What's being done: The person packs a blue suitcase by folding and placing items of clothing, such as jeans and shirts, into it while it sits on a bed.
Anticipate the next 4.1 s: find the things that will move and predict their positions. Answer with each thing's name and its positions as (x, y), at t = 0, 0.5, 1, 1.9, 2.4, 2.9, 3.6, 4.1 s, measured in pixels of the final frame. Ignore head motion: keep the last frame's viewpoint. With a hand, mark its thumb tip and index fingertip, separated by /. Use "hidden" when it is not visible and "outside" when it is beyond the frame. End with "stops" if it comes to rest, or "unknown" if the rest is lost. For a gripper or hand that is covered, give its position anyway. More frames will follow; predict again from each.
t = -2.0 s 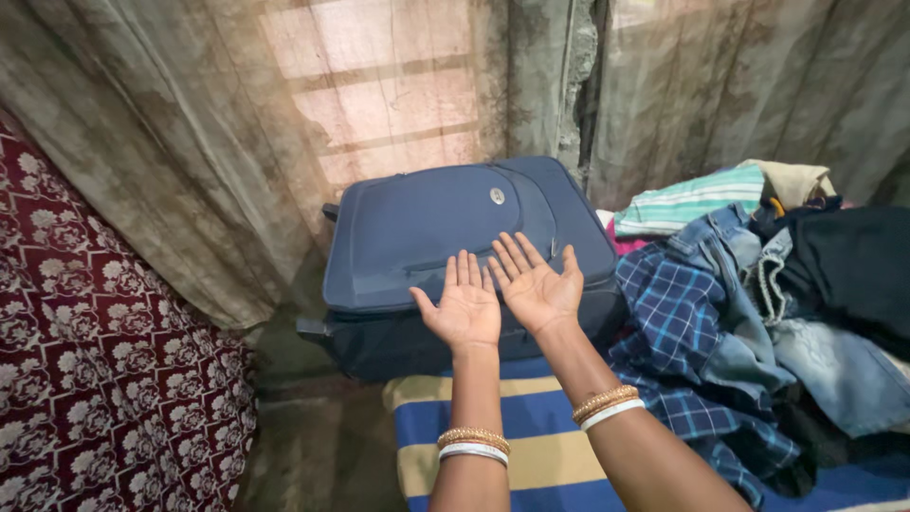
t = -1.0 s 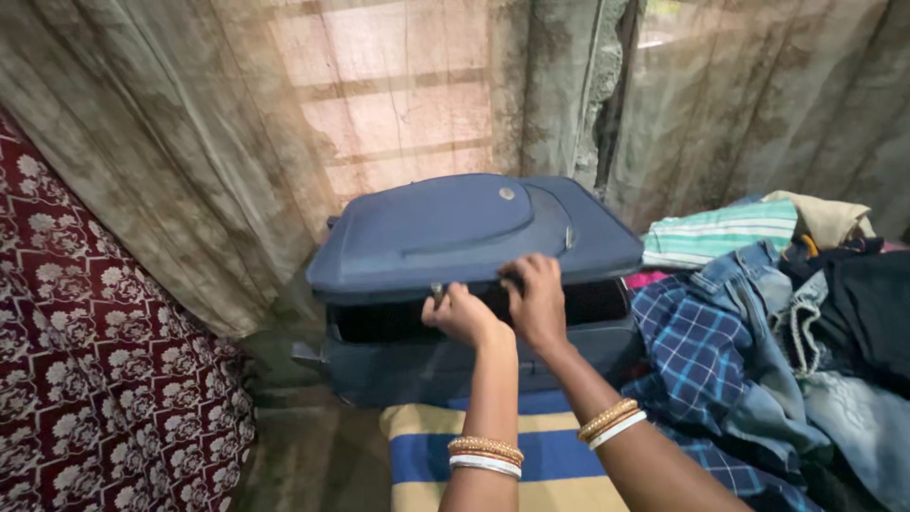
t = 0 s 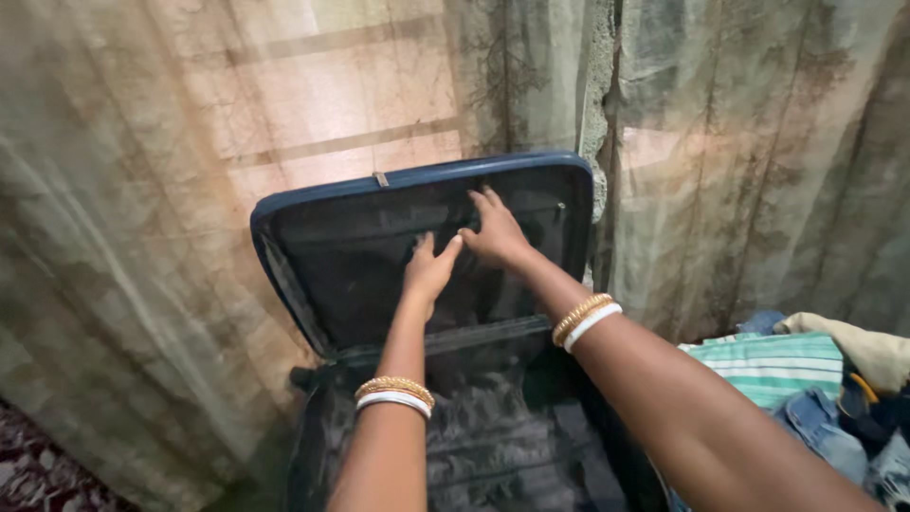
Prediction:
blue suitcase lid: (424, 256) (418, 234) stops
faded denim shorts with striped waistband: (893, 466) (893, 466) (893, 466) (893, 466) (855, 455) (840, 449) (860, 433) outside
left hand: (459, 237)/(428, 232) (454, 267)/(442, 270) (486, 348)/(491, 343) (773, 409)/(770, 414) (845, 461)/(806, 449) (815, 456)/(799, 446) (817, 437)/(790, 413) (844, 329)/(860, 319)
right hand: (462, 233)/(475, 189) (464, 283)/(474, 256) (507, 350)/(511, 326) (837, 413)/(805, 397) (878, 456)/(849, 447) (839, 455)/(817, 439) (868, 465)/(852, 393) (836, 432)/(822, 358)

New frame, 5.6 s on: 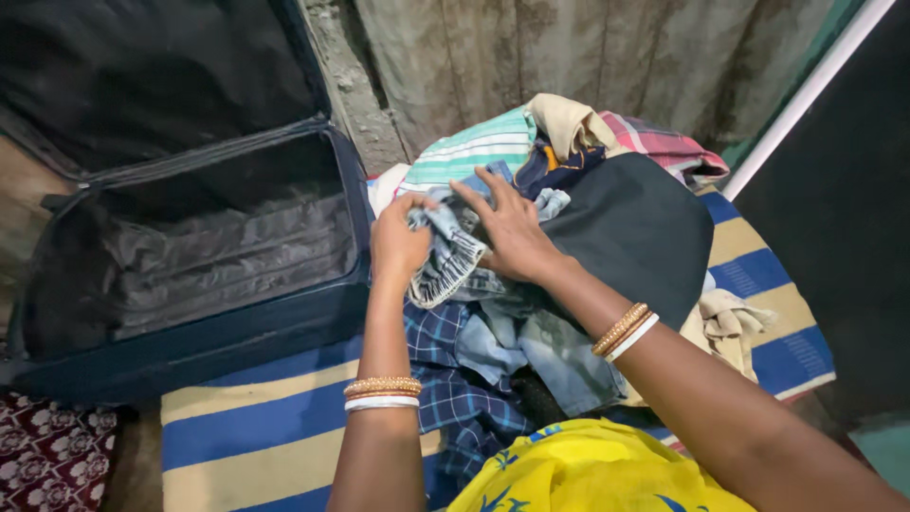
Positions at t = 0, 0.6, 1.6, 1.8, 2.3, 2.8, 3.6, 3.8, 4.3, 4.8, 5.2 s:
faded denim shorts with striped waistband: (452, 259) (467, 230) (453, 152) (487, 134) (501, 222) (501, 221) (497, 218) (497, 220) (494, 174) (521, 183) (471, 184)
left hand: (424, 226)/(428, 202) (464, 169)/(453, 168) (334, 43)/(311, 0) (335, 92)/(326, 51) (437, 178)/(439, 145) (446, 175)/(432, 157) (429, 157)/(418, 160) (428, 152)/(415, 155) (460, 141)/(441, 108) (432, 161)/(457, 156) (414, 150)/(435, 147)
right hand: (470, 266)/(454, 186) (487, 214)/(487, 199) (497, 144)/(488, 130) (539, 77)/(539, 45) (469, 196)/(465, 153) (456, 166)/(460, 145) (466, 174)/(469, 154) (454, 191)/(459, 150) (480, 187)/(482, 136) (548, 64)/(534, 72) (531, 152)/(515, 144)

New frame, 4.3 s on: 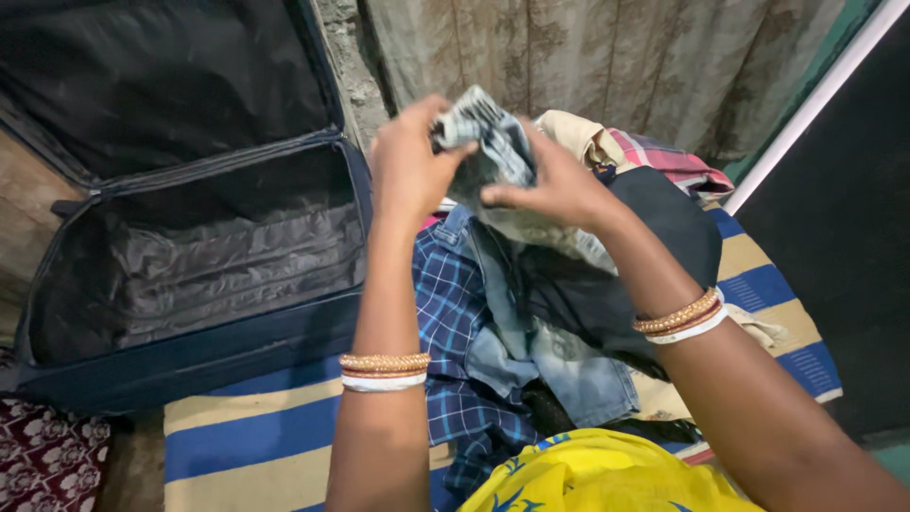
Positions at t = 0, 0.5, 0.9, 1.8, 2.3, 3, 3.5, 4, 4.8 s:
faded denim shorts with striped waistband: (509, 178) (534, 187) (485, 187) (514, 199) (497, 211) (466, 193) (485, 187) (454, 185) (436, 248)
left hand: (474, 146)/(457, 114) (445, 165)/(467, 161) (428, 154)/(447, 152) (454, 181)/(433, 132) (473, 173)/(467, 156) (415, 180)/(451, 161) (426, 177)/(463, 161) (423, 206)/(441, 181) (353, 240)/(402, 205)
right hand: (491, 191)/(494, 142) (561, 76)/(547, 83) (540, 159)/(524, 151) (528, 147)/(538, 132) (530, 181)/(521, 162) (495, 237)/(473, 164) (522, 161)/(523, 139) (512, 161)/(491, 167) (420, 215)/(428, 178)

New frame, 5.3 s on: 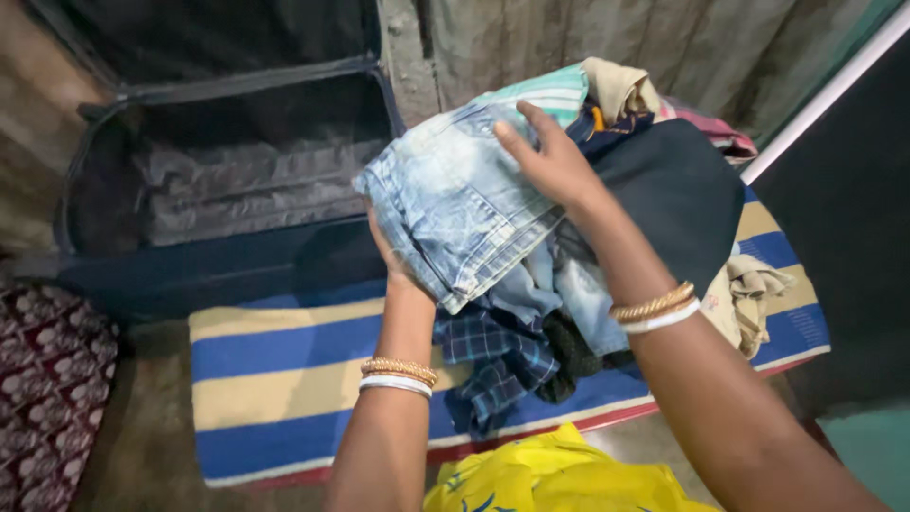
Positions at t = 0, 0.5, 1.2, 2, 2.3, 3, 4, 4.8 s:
faded denim shorts with striped waistband: (458, 199) (352, 194) (318, 176) (331, 162) (330, 165) (314, 162) (333, 159) (333, 159)
small light blue jeans: (555, 284) (555, 284) (555, 284) (555, 284) (555, 284) (555, 284) (503, 190) (490, 172)
left hand: (371, 182)/(421, 150) (258, 158)/(316, 148) (283, 170)/(296, 171) (328, 176)/(313, 162) (324, 179)/(309, 168) (314, 173)/(295, 153) (479, 168)/(473, 156) (454, 129)/(437, 134)
right hand: (494, 128)/(517, 102) (409, 153)/(411, 143) (353, 151)/(363, 136) (328, 173)/(338, 150) (323, 174)/(336, 156) (314, 152)/(333, 136) (486, 173)/(508, 150) (461, 145)/(469, 136)

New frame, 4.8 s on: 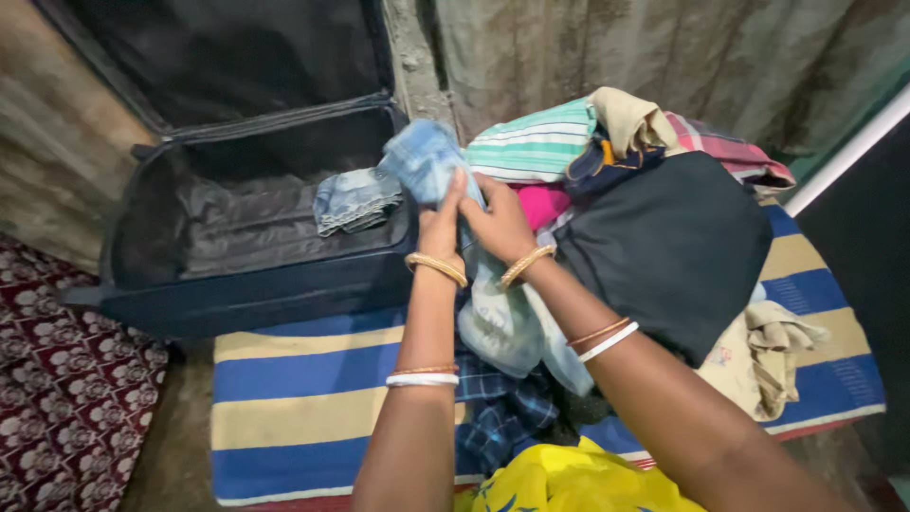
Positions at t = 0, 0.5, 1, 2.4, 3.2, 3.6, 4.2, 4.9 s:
small light blue jeans: (476, 235) (492, 225) (491, 227) (485, 227) (488, 228) (483, 206) (510, 214) (515, 204)
left hand: (457, 180)/(444, 181) (434, 166)/(436, 161) (428, 142)/(435, 126) (469, 146)/(435, 86) (433, 92)/(422, 95) (472, 113)/(451, 79) (476, 139)/(466, 47) (465, 171)/(472, 141)
right hand: (464, 195)/(474, 184) (520, 146)/(524, 141) (530, 167)/(517, 144) (491, 126)/(500, 106) (449, 157)/(454, 95) (482, 86)/(475, 54) (472, 137)/(470, 107) (478, 169)/(477, 146)

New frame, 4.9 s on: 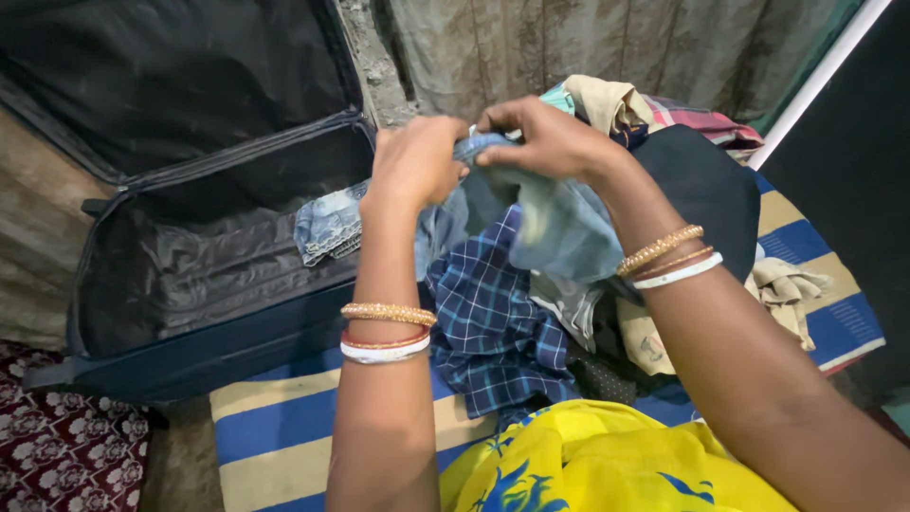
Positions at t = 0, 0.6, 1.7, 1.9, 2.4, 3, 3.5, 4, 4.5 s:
small light blue jeans: (519, 199) (498, 180) (498, 186) (506, 191) (506, 150) (463, 166) (467, 157) (474, 151) (462, 173)
left hand: (462, 174)/(465, 143) (422, 129)/(426, 164) (478, 145)/(428, 79) (483, 134)/(467, 127) (504, 139)/(482, 116) (414, 152)/(451, 145) (442, 143)/(476, 142) (473, 152)/(488, 153) (419, 145)/(464, 143)
right hand: (477, 170)/(471, 147) (525, 106)/(506, 118) (488, 115)/(487, 115) (484, 133)/(484, 115) (511, 123)/(508, 129) (483, 189)/(473, 120) (467, 165)/(481, 121) (476, 155)/(497, 110) (481, 195)/(465, 150)

